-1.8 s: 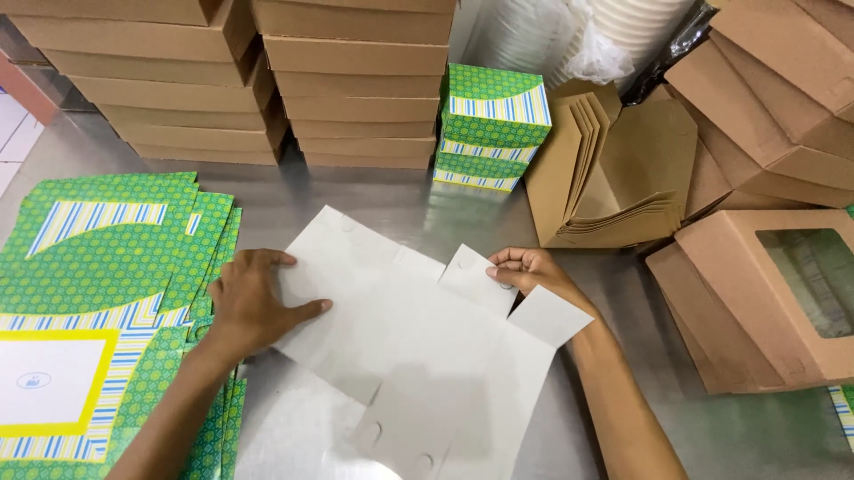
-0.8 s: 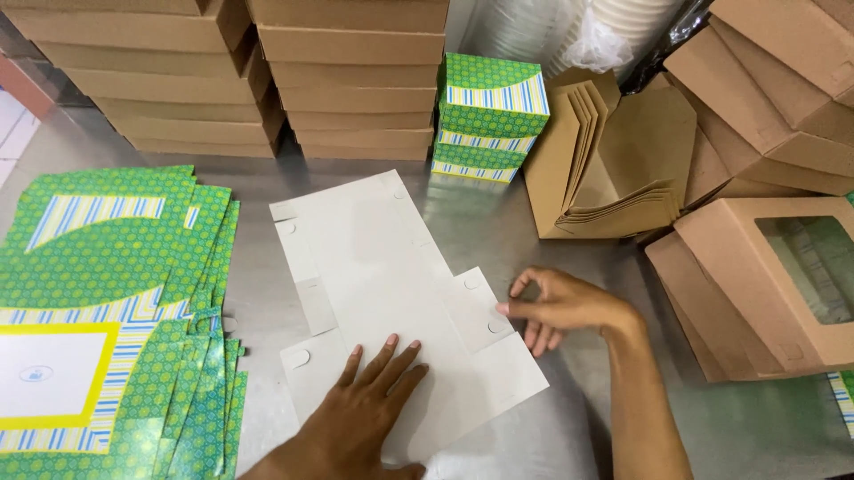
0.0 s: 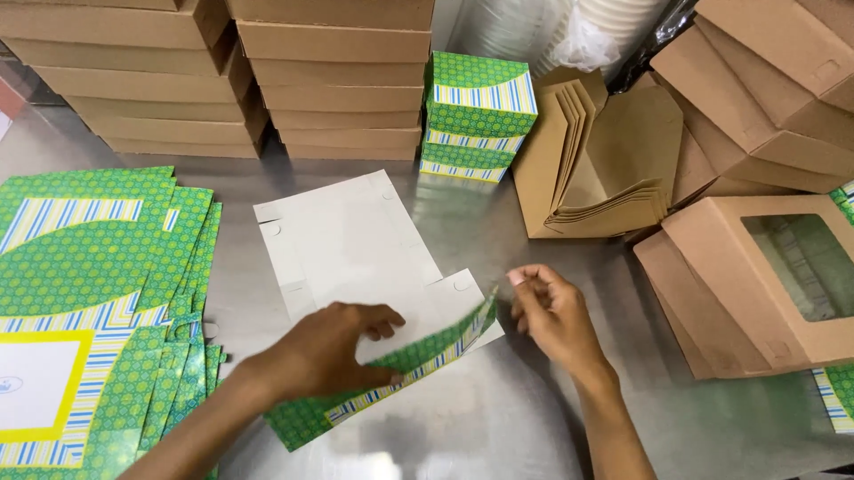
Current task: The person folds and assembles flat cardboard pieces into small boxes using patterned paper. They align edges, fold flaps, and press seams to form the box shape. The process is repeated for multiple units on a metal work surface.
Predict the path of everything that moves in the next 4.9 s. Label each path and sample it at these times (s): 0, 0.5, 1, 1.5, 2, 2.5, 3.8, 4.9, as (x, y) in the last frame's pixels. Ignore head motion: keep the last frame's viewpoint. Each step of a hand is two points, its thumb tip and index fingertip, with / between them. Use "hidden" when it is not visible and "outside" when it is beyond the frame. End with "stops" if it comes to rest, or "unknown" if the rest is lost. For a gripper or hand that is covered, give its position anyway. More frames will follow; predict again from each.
left hand: (399, 383)/(401, 326) (400, 365)/(411, 309) (400, 364)/(418, 327) (397, 363)/(421, 330) (387, 357)/(422, 331) (396, 354)/(420, 328) (398, 355)/(421, 328) (394, 390)/(410, 342)
right hand: (513, 279)/(509, 290) (435, 353)/(448, 249) (432, 386)/(450, 255) (383, 396)/(424, 260) (351, 402)/(350, 370) (382, 448)/(361, 408) (373, 440)/(343, 415) (416, 405)/(415, 339)

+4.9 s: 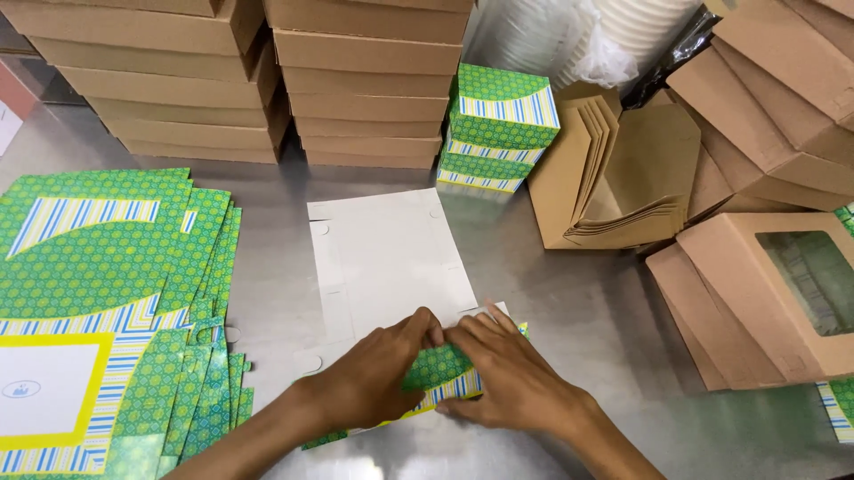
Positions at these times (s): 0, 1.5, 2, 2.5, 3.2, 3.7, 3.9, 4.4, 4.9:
green patterned cardboard box blank with white inside: (400, 313) (430, 344) (426, 354) stops
left hand: (417, 397)/(433, 349) (279, 193)/(311, 181) (433, 344)/(421, 282) (449, 369)/(433, 294) (454, 372)/(427, 298) stops
right hand: (438, 412)/(437, 346) (469, 248)/(462, 245) (439, 308)/(428, 278) (466, 300)/(454, 259) (402, 288)/(377, 257) (446, 276)/(420, 254) (466, 277)/(447, 249) (441, 264)/(443, 214) (376, 260)/(386, 202)

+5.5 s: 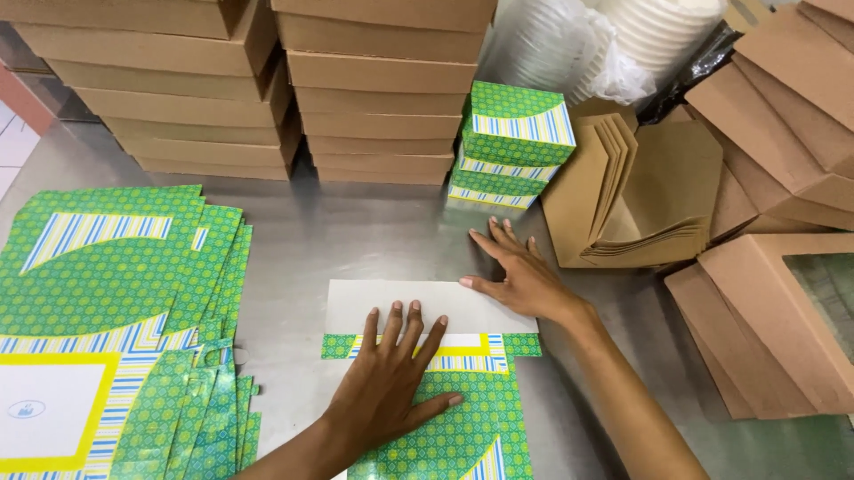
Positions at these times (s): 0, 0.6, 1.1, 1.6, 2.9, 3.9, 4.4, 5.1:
green patterned cardboard box blank with white inside: (432, 376) (432, 376) (432, 378) (433, 382) (406, 353) (392, 352) (401, 343) (397, 344)
left hand: (461, 402)/(445, 318) (464, 403)/(444, 319) (461, 400)/(439, 320) (455, 386)/(432, 335) (339, 231)/(374, 237) (415, 459)/(417, 328) (433, 451)/(426, 324) outside/(427, 331)
right hand: (463, 282)/(472, 229) (432, 287)/(444, 226) (390, 287)/(407, 226) (441, 349)/(440, 278) outside (435, 471)/(419, 456) (525, 447)/(523, 388) (455, 456)/(462, 381)

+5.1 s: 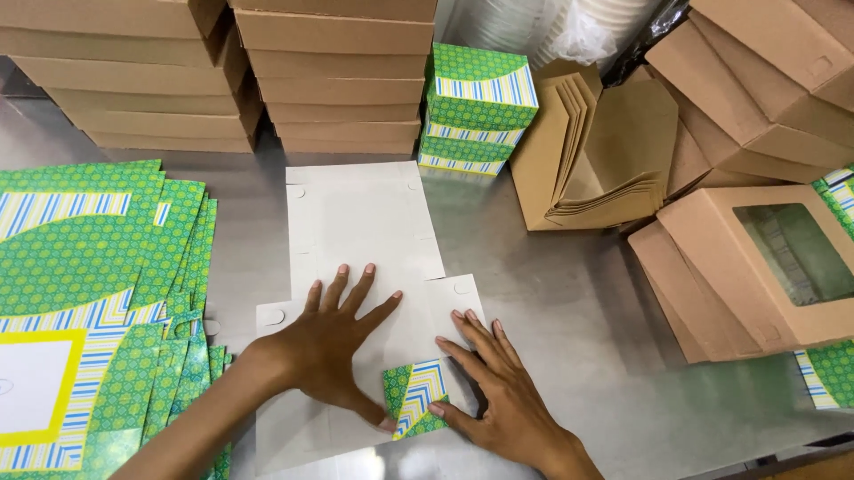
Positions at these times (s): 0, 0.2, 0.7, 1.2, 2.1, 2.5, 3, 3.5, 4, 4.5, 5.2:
left hand: (387, 440)/(402, 294) (411, 382)/(400, 293) (414, 383)/(403, 294) (415, 385)/(402, 294) (414, 386)/(402, 297) (415, 385)/(402, 295) (416, 387)/(402, 296) (415, 386)/(402, 296) (414, 385)/(402, 295) (412, 379)/(401, 294) outside/(280, 371)
right hand: (431, 408)/(436, 338) (434, 420)/(442, 351) (440, 418)/(459, 355) (434, 347)/(456, 289) (452, 415)/(477, 357) (447, 387)/(472, 325) (432, 343)/(459, 286) (445, 391)/(476, 326) (454, 415)/(494, 348) (437, 358)/(474, 302) (366, 431)/(382, 363)

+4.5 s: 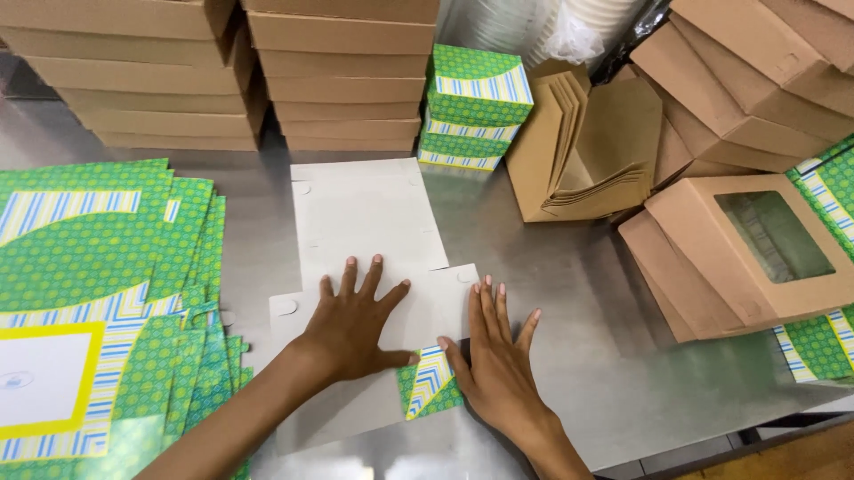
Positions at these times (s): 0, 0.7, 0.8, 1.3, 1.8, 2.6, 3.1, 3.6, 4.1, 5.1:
left hand: (419, 361)/(405, 282) outside/(293, 358) (290, 478)/(295, 357) (299, 452)/(286, 384) (338, 470)/(335, 395) (356, 377)/(373, 306) (366, 443)/(376, 297) (367, 410)/(377, 299) (352, 359)/(375, 301) (371, 448)/(378, 295)
right hand: (443, 340)/(476, 286) (379, 409)/(392, 345) (379, 411)/(391, 345) (378, 407)/(391, 343) (394, 393)/(397, 339) stops

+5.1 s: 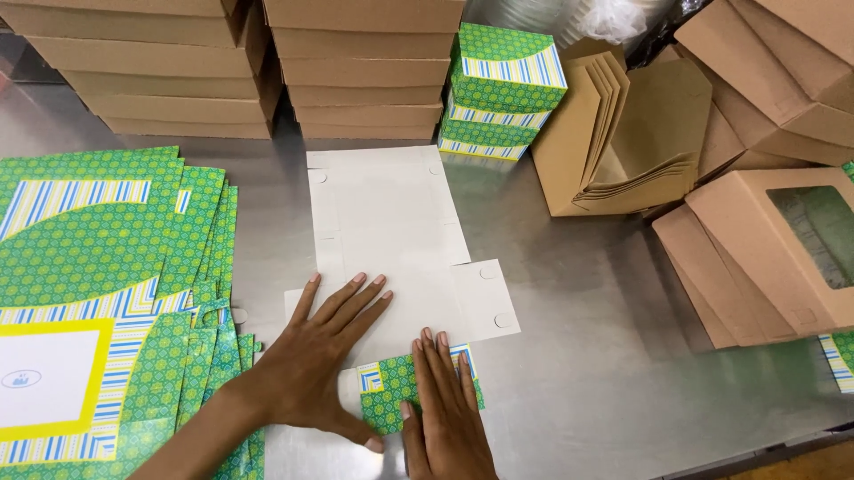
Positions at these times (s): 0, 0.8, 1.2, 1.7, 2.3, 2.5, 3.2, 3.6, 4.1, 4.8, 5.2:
green patterned cardboard box blank with white inside: (395, 289) (396, 289) (396, 286) (401, 291) (401, 269) (399, 264) (403, 253) (400, 252) stops
left hand: (383, 453)/(394, 296) (368, 367)/(398, 312) (371, 430)/(405, 349) (304, 380)/(331, 382) (341, 374)/(321, 366) (340, 350)/(331, 325) (370, 364)/(364, 282) (422, 402)/(409, 311) (428, 414)/(436, 338) (429, 411)/(434, 339) (436, 417)/(432, 343)
right hand: (406, 404)/(417, 342) (405, 405)/(415, 344) (485, 381)/(451, 326) (512, 353)/(498, 353) (506, 337)/(505, 333) (489, 326)/(521, 327) (470, 301)/(491, 313) (485, 296)/(458, 313) (460, 315)/(445, 321) (456, 306)/(467, 289) (451, 282)/(466, 267)

